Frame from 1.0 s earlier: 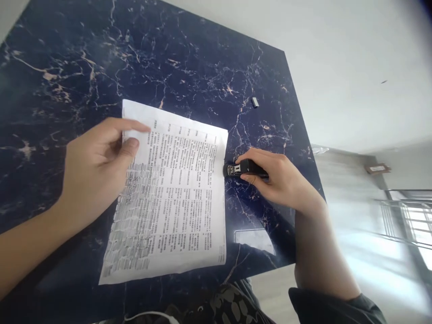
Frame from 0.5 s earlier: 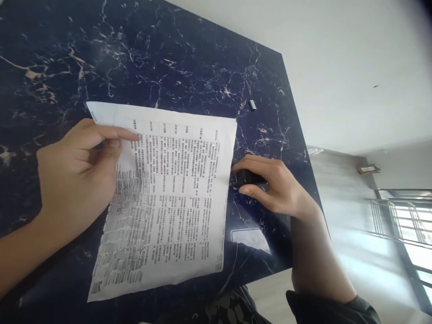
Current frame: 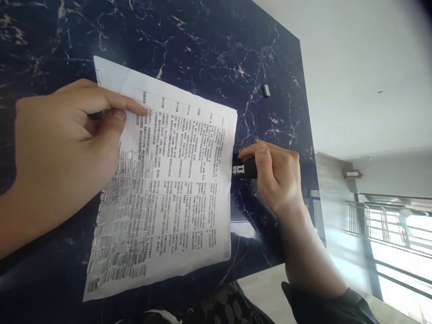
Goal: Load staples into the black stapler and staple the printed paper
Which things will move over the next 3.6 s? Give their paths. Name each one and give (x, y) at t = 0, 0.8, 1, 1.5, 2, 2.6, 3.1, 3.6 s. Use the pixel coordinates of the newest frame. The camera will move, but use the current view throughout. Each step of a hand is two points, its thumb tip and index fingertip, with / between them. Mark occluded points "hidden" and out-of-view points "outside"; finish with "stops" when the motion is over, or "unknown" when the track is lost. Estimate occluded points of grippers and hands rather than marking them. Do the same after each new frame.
printed paper: (169, 183) (171, 181) (170, 182) (171, 185) (171, 188) (179, 186) (259, 182) (260, 190)
black stapler: (250, 168) (242, 167) (240, 167) (245, 164) (254, 153) (170, 157) (265, 167) (269, 175)
right hand: (259, 144)/(238, 160) (247, 146)/(236, 162) (244, 148)/(237, 164) (261, 143)/(251, 164) (259, 159)/(265, 156) (179, 173)/(175, 167) (275, 169)/(272, 150) (239, 112)/(250, 88)

